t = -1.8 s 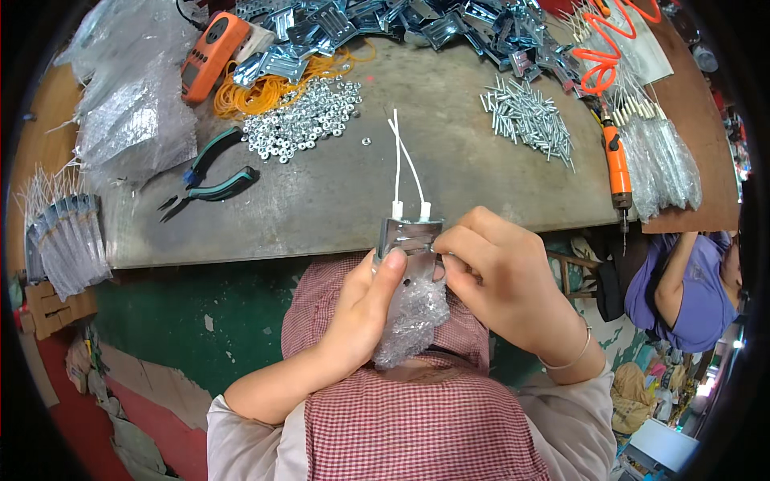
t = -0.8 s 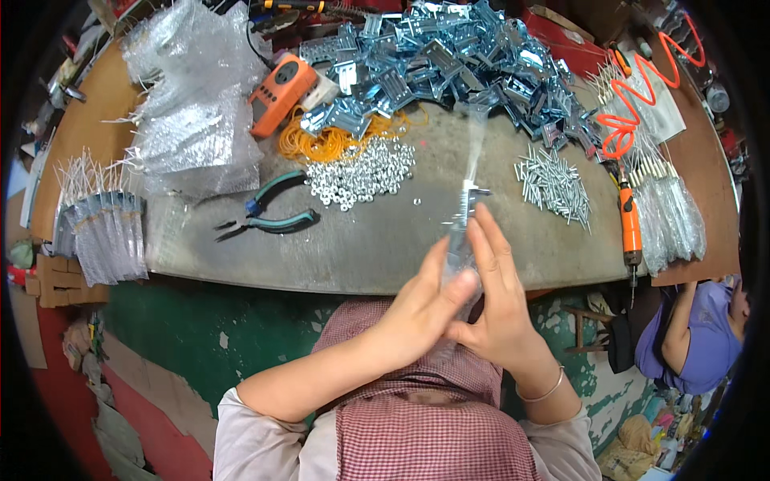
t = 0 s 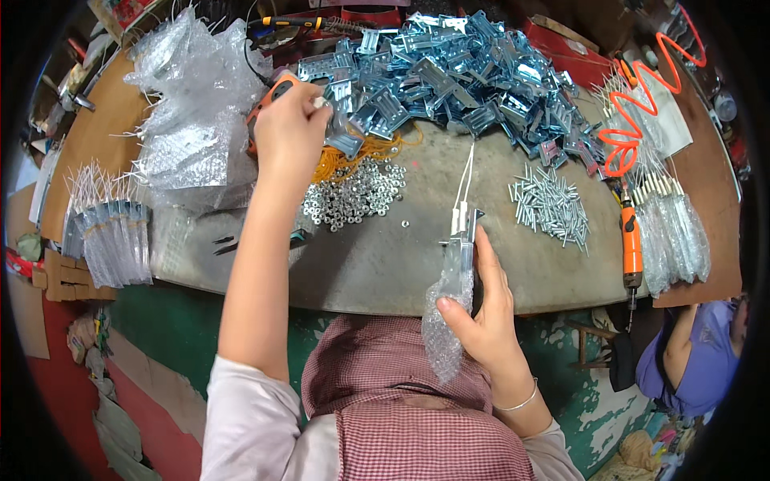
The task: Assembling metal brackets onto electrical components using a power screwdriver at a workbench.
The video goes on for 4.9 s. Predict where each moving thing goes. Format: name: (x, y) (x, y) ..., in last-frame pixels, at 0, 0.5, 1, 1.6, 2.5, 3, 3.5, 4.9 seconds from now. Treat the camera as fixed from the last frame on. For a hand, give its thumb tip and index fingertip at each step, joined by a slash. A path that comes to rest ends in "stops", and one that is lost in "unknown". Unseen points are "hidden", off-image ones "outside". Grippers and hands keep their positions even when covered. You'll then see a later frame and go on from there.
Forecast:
bubble-wrapped component with two white wires: (454, 284) (454, 288) (459, 282) (450, 280) (442, 299) (453, 294) (453, 286) (454, 285)
orange power screwdriver: (632, 244) (632, 244) (632, 244) (632, 244) (639, 259) (567, 255) (554, 251) (556, 254)
blue-silver metal bracket: (343, 135) (445, 224) (453, 230) (444, 224) (422, 250) (442, 244) (446, 248) (444, 252)
small silver nut: (405, 224) (405, 224) (405, 224) (405, 224) (405, 224) (405, 224) (405, 224) (440, 265)
left hand: (328, 115)/(318, 98) (417, 211)/(418, 199) (429, 217)/(430, 210) (442, 275)/(439, 235) (433, 295)/(418, 255) (448, 296)/(437, 250) (453, 303)/(438, 256) (429, 274)/(431, 263)
right hand: (442, 302)/(482, 231) (447, 305)/(477, 233) (448, 304)/(484, 233) (427, 317)/(472, 234) (624, 266)/(629, 248) (594, 244)/(581, 226) (581, 243)/(570, 224) (583, 245)/(571, 226)

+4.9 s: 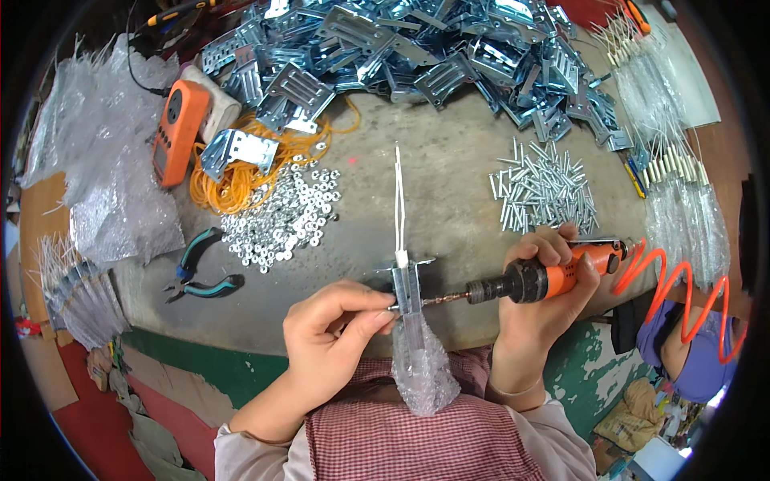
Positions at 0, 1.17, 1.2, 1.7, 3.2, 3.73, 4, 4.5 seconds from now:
bubble-wrapped component with two white wires: (414, 331) (414, 333) (415, 334) (404, 339) (420, 349) (423, 356) stops
blue-silver metal bracket: (399, 286) (399, 294) (400, 295) (388, 293) (408, 310) (407, 305) (417, 300) (412, 303)
small silver nut: hidden hidden hidden hidden (320, 305) (390, 315) (406, 313) (402, 314)
left hand: (384, 314)/(385, 301) (411, 344)/(385, 303) (417, 352)/(384, 298) (409, 348)/(376, 289) (308, 308)/(301, 301) (373, 324)/(369, 316) (394, 324)/(391, 312) (387, 329)/(388, 313)
right hand: (590, 260)/(576, 229) (601, 266)/(585, 236) (603, 265)/(586, 236) (582, 258)/(568, 237) stops

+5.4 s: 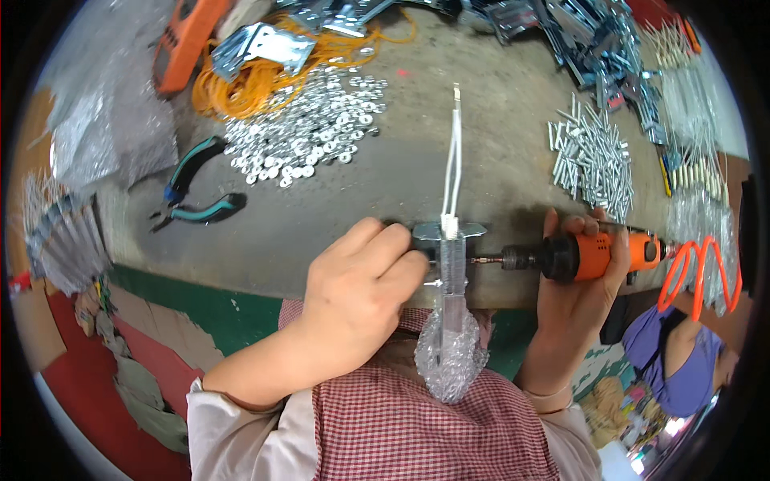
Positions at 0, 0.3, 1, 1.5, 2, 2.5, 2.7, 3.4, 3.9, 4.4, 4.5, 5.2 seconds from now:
bubble-wrapped component with two white wires: (452, 307) (429, 314) (420, 324) (426, 309) (442, 316) (527, 446) (490, 468) outside (118, 367) (120, 308) (102, 324) (119, 369)
orange power screwdriver: (587, 256) (586, 254) (586, 253) (590, 249) (662, 205) (660, 239) stops
blue-silver metal bracket: (438, 250) (409, 262) (391, 275) (398, 260) hidden hidden hidden hidden hidden hidden hidden hidden
yellow rubber band: hidden hidden hidden hidden hidden hidden hidden hidden hidden (291, 73) (316, 40) (321, 326)
left hand: (402, 277)/(409, 266) (387, 283)/(397, 272) (385, 302)/(402, 263) (381, 288)/(406, 250) (394, 310)/(356, 210) (370, 316)/(429, 302) (374, 365)/(479, 373) (236, 368)/(256, 214) (203, 338)/(226, 281) (215, 298)/(207, 272) (207, 300)/(200, 267) (314, 211)/(267, 154)
right hand: (629, 236)/(603, 214) (625, 234)/(597, 211) (623, 225)/(591, 212) (625, 227)/(594, 204) (635, 215)/(659, 188) (484, 368)/(529, 330) (437, 333)/(445, 303) (324, 374)/(309, 294) (343, 255)/(338, 224) (300, 65)/(312, 58) (311, 27)/(320, 29) (394, 444)/(325, 390)

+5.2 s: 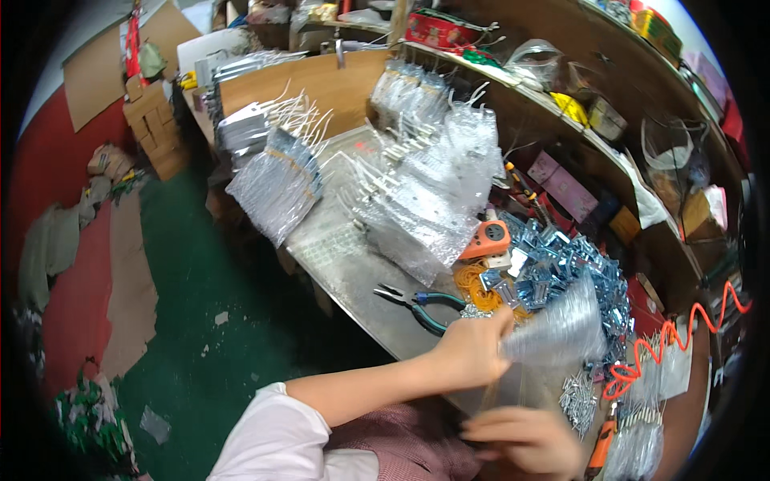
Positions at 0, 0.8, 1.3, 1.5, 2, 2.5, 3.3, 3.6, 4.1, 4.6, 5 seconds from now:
bubble-wrapped component with two white wires: (541, 337) (511, 336) (288, 167) (254, 157) (260, 156) (256, 158) (283, 157) stops
bubble-wrapped component with two white wires: hidden hidden (425, 192) (425, 192) (425, 192) (423, 206) (498, 367) (536, 395) (498, 398) (504, 454) (523, 454)
blue-silver metal bracket: hidden hidden hidden hidden hidden hidden hidden hidden (602, 364) (509, 421) (512, 430)
yellow rubber band: (490, 394) (348, 261) (274, 180) (254, 156) (261, 153) (256, 152) hidden hidden hidden hidden hidden
left hand: (504, 357)/(504, 330) (497, 346)/(527, 316) (316, 202)/(272, 150) (272, 162)/(248, 114) (282, 176)/(258, 122) (258, 193)/(237, 138) (484, 353)/(494, 312) (501, 392)/(521, 361) (487, 384)/(489, 351) (492, 434)/(492, 427) (508, 448)/(505, 447)
right hand: (499, 456)/(474, 423) (506, 386)/(510, 361) (462, 366)/(467, 337) (444, 363)/(446, 338) (450, 271)/(451, 255) (421, 235)/(436, 211) (459, 384)/(450, 371) (561, 381)/(564, 375) (604, 366)/(609, 366) (515, 423)/(527, 415) (522, 437)/(533, 428)

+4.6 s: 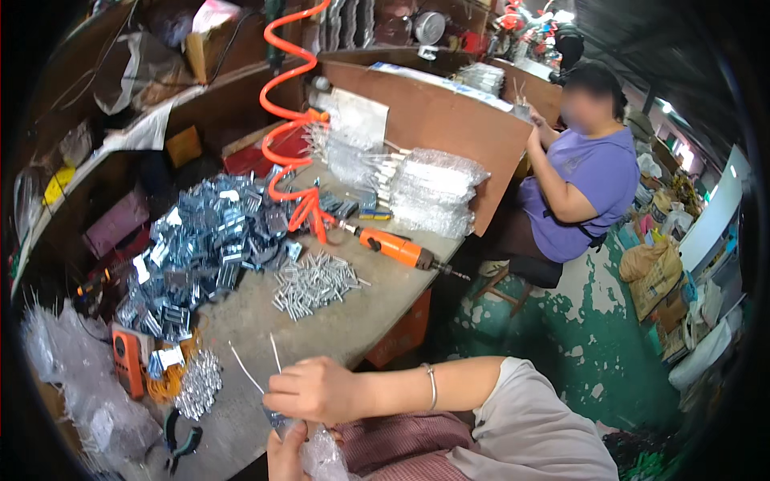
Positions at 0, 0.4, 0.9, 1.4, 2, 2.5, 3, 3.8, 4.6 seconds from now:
bubble-wrapped component with two white wires: (310, 443) (302, 440) (287, 436) (294, 431) (281, 435) (271, 445) (269, 447) (242, 411) (279, 395)
blue-silver metal bracket: (278, 418) (300, 405) (279, 408) (290, 403) (288, 399) (289, 399) (290, 398) (268, 365) (257, 363)
blue-silver metal bracket: (171, 357) (171, 357) (171, 357) (171, 357) (171, 357) (171, 357) (171, 357) (171, 357) (154, 342)
silver screw: hidden hidden (370, 276) (364, 273) (308, 394) (305, 404) (303, 396) hidden hidden
left hand: (306, 419)/(305, 409) (322, 414)/(330, 403) (259, 415)/(304, 409) (270, 411)/(313, 405) (277, 407)/(310, 396) (277, 407)/(311, 397) (302, 413)/(309, 396) (292, 391)/(269, 368) (166, 354)/(149, 330)
right hand: (287, 407)/(277, 396) (310, 398)/(295, 392) (377, 278)/(376, 270) (370, 280)/(366, 266) (319, 392)/(307, 386) (318, 402)/(308, 400) (315, 403)/(300, 391) (297, 415)/(270, 351) (280, 413)/(263, 359)

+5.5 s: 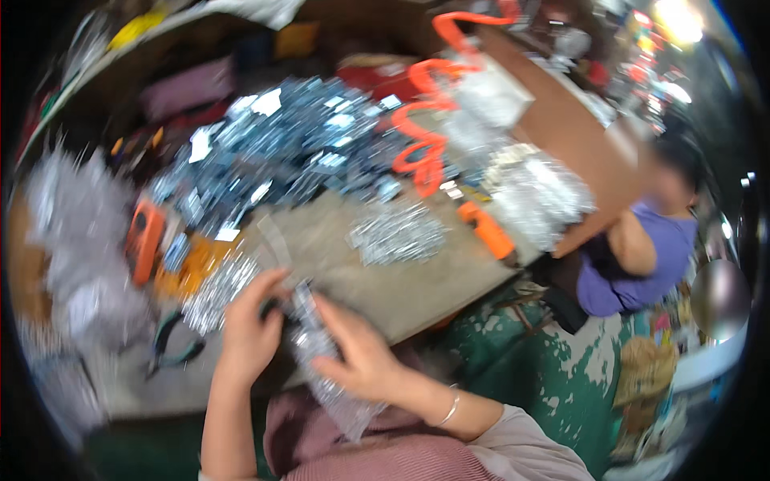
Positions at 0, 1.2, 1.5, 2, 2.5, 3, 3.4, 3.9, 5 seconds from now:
orange power screwdriver: (486, 231) (486, 231) (486, 231) (486, 231) (486, 231) (473, 224) (486, 231) (427, 274) (406, 272)
bubble-wrapped component with two white wires: (322, 355) (319, 351) (315, 354) (307, 338) (300, 324) (293, 311) (321, 369) (327, 353) (323, 348)
blue-silver metal bracket: (306, 301) (306, 299) (296, 296) (292, 292) (288, 288) (285, 285) (293, 313) (307, 306) (308, 306)
blue-silver metal bracket: (286, 303) (291, 302) (281, 304) hidden hidden hidden (274, 314) (301, 314) (301, 313)
left hand: (274, 311)/(284, 274) (286, 321)/(274, 288) (294, 332)/(280, 304) (285, 317)/(263, 287) (282, 308)/(261, 285) (280, 322)/(265, 297) (301, 351)/(276, 320) (331, 364)/(297, 321) (337, 364)/(305, 315)
right hand: (321, 357)/(322, 294) (324, 376)/(319, 297) (305, 379)/(316, 297) (274, 354)/(287, 280) (286, 308)/(281, 274) (463, 249)/(480, 217) (473, 247)/(478, 222) (447, 252)/(429, 240) (424, 251)/(408, 240)

